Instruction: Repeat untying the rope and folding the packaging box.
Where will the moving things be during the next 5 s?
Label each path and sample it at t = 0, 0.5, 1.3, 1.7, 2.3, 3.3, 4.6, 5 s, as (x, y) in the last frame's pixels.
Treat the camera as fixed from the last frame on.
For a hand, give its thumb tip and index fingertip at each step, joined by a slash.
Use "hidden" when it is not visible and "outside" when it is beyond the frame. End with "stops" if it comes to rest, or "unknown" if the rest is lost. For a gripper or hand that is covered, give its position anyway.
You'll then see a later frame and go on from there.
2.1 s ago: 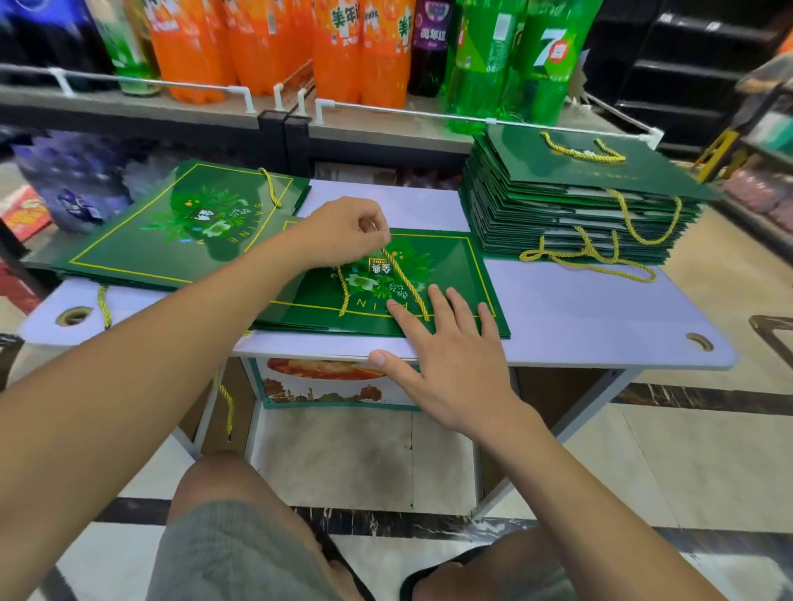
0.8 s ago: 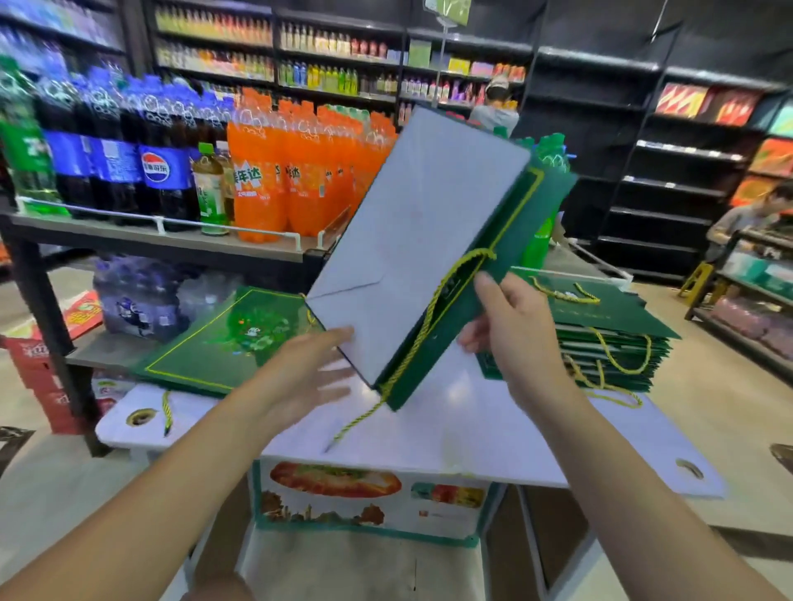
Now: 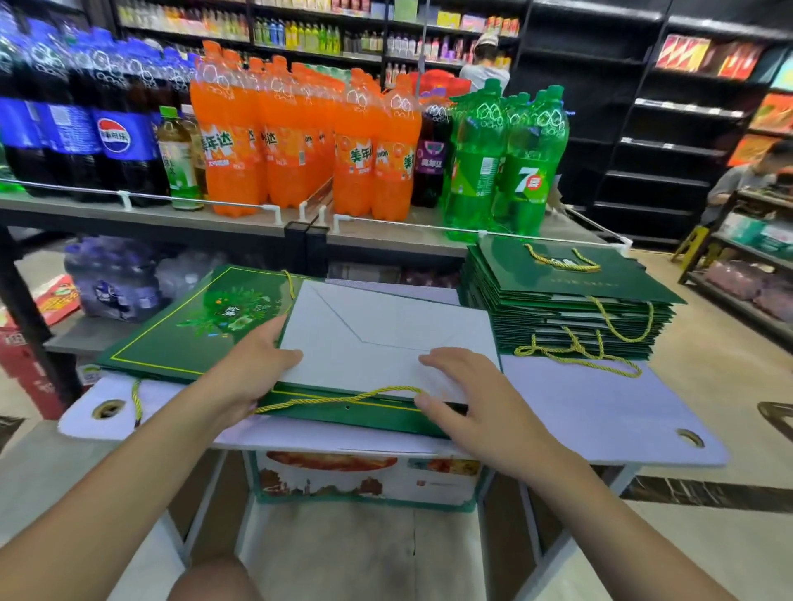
green gift bag with yellow rope handles: (388, 357) (384, 370) (412, 398) (455, 396) (458, 401) (456, 403) (445, 399) (456, 398)
left hand: (293, 362)/(315, 328) (303, 377)/(318, 353) (330, 399)/(346, 374) (362, 380)/(353, 361) (434, 367)/(438, 347) (417, 452)/(423, 432) (399, 423)/(407, 413) (401, 423)/(407, 413)
right hand: (421, 396)/(419, 360) (427, 402)/(422, 373) (440, 400)/(435, 375) (464, 390)/(457, 370) (462, 352)/(444, 331) (444, 419)/(432, 418) (429, 400)/(414, 390) (435, 443)/(428, 446)

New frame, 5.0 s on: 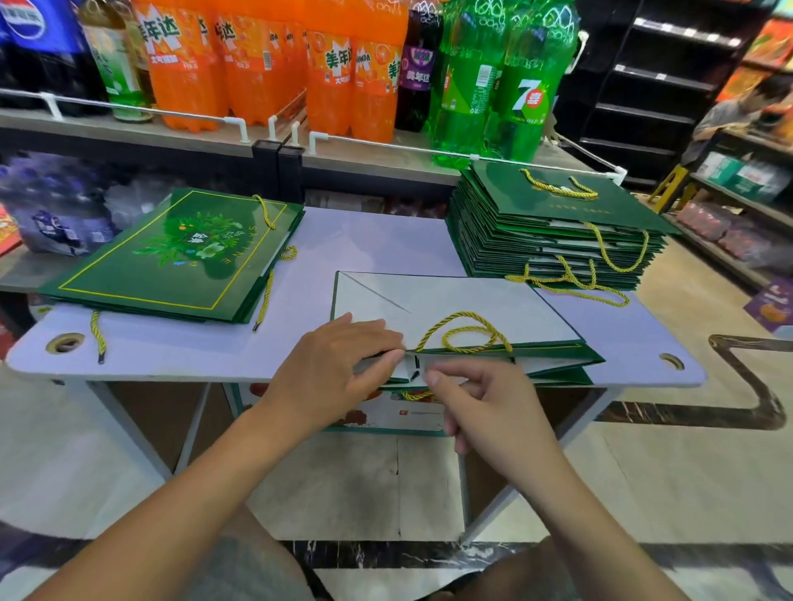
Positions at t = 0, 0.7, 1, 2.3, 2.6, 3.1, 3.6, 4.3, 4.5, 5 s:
green gift bag with yellow rope handles: (452, 325) (456, 325) (456, 325) (443, 331) (445, 330) (447, 328) (399, 285) (429, 156) (397, 228) (390, 313)
left hand: (394, 351)/(399, 342) (397, 366)/(401, 347) (392, 359)/(395, 347) (420, 402)/(441, 337) (414, 402)/(441, 350) (403, 394)/(435, 343) (376, 297)/(381, 263) (336, 258)/(342, 240) (284, 251)/(291, 224) (297, 289)/(310, 274)
right hand: (431, 369)/(423, 372) (418, 367)/(413, 372) (411, 376)/(408, 388) (401, 280)/(437, 301) (400, 269)/(434, 301) (417, 281)/(424, 289) (432, 313)/(424, 285) (449, 206)/(447, 205) (471, 268)/(460, 288) (469, 299)/(467, 322)

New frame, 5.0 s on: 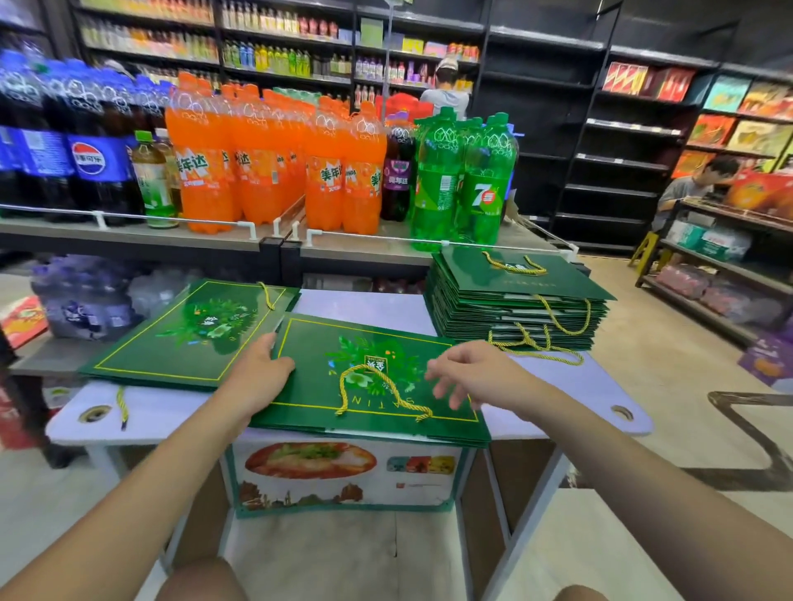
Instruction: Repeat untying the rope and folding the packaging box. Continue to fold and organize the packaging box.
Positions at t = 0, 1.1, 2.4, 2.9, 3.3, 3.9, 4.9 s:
green gift bag with yellow rope handles: (369, 378) (377, 397) (372, 362) (459, 226) (514, 242) (515, 269) (519, 269)
left hand: (290, 360)/(301, 348) (369, 382)/(362, 350) (283, 379)/(280, 342) (371, 236)/(365, 205) (453, 242)/(448, 223) (462, 262)/(457, 257) (276, 357)/(264, 325)
right hand: (429, 363)/(430, 383) (377, 391)/(392, 356) (457, 360)/(463, 331) (538, 224)/(558, 207) (576, 244)/(584, 233) (574, 271)/(573, 273) (369, 360)/(372, 345)

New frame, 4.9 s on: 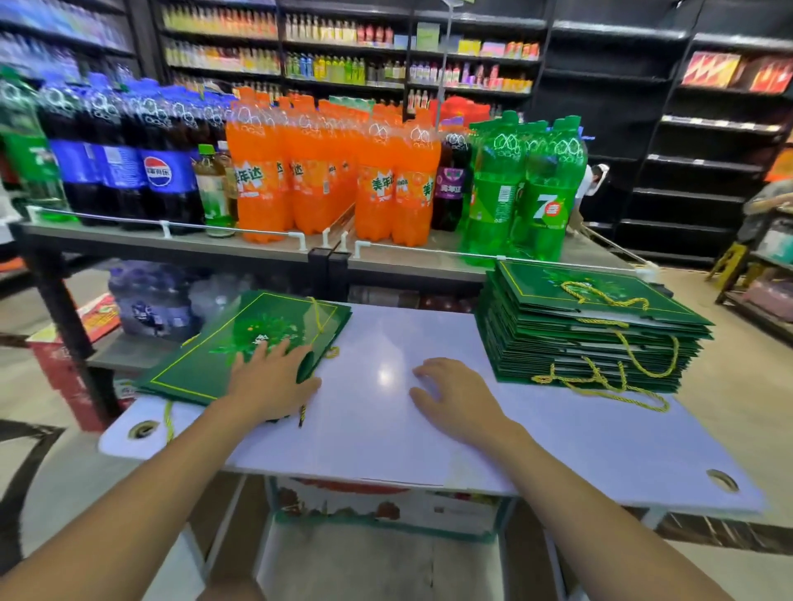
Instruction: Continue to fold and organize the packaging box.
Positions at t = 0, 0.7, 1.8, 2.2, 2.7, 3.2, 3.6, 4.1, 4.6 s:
green gift bag with yellow rope handles: (250, 343) (328, 372) (388, 385) (394, 392) (398, 391) (414, 396) (407, 388) stops
left hand: (319, 379)/(308, 342) (351, 401)/(356, 373) (238, 354)/(203, 342) (311, 380)/(321, 359) (312, 377)/(324, 359) (348, 401)/(359, 393) (365, 425)/(380, 406) stops
right hand: (415, 388)/(418, 371) (413, 381)/(410, 359) (423, 430)/(428, 385) (483, 401)/(478, 402) (470, 347)/(463, 351) (444, 382)/(448, 387) (421, 452)/(396, 438) (389, 407)/(381, 405) (381, 411)/(376, 416)

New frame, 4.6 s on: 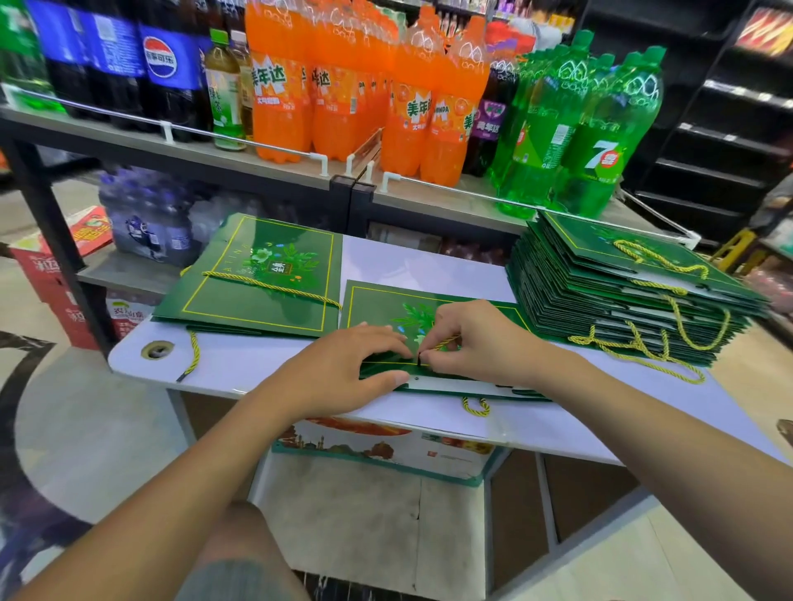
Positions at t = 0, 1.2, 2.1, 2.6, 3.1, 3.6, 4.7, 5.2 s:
green gift bag with yellow rope handles: (434, 337) (448, 336) (442, 338) (440, 337) (440, 338) (439, 337) (480, 296) (458, 222)
left hand: (407, 371)/(415, 352) (400, 347)/(408, 351) (397, 355)/(408, 324) (405, 363)/(414, 331) (403, 365)/(412, 333) (405, 363)/(413, 329) (556, 334)/(521, 249) (408, 111)/(418, 140)
right hand: (422, 355)/(416, 359) (422, 356)/(415, 374) (443, 333)/(444, 332) (419, 275)/(453, 304) (421, 283)/(445, 316) (423, 280)/(444, 310) (587, 246)/(592, 235) (508, 275)/(525, 218)

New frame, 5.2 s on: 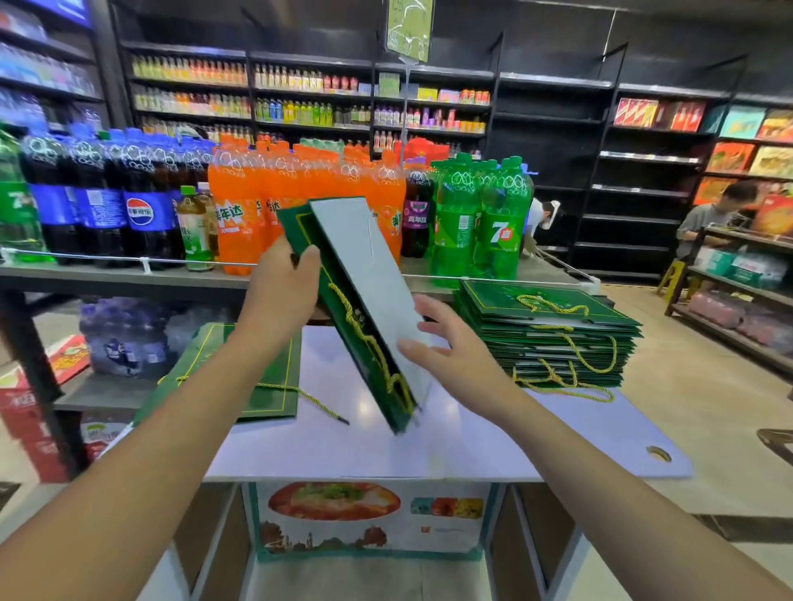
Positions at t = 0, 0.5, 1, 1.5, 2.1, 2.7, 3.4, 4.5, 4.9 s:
green gift bag with yellow rope handles: (359, 310) (359, 375) (365, 392) (371, 394) (366, 393) (366, 392) (365, 392) (360, 388) (361, 387)
left hand: (312, 246)/(322, 262) (287, 361)/(293, 388) (328, 393)/(301, 416) (378, 434)/(380, 398) (372, 428)/(392, 419) (374, 428)/(380, 387) (372, 417)/(379, 381) (364, 406)/(372, 382) (364, 408)/(370, 379)
right hand: (396, 341)/(410, 298) (421, 413)/(396, 393) (418, 415)/(401, 407) (452, 419)/(450, 417) (435, 396)/(428, 396) (409, 412)/(415, 410) (406, 410)/(411, 407) (405, 404)/(403, 430) (403, 420)/(399, 436)

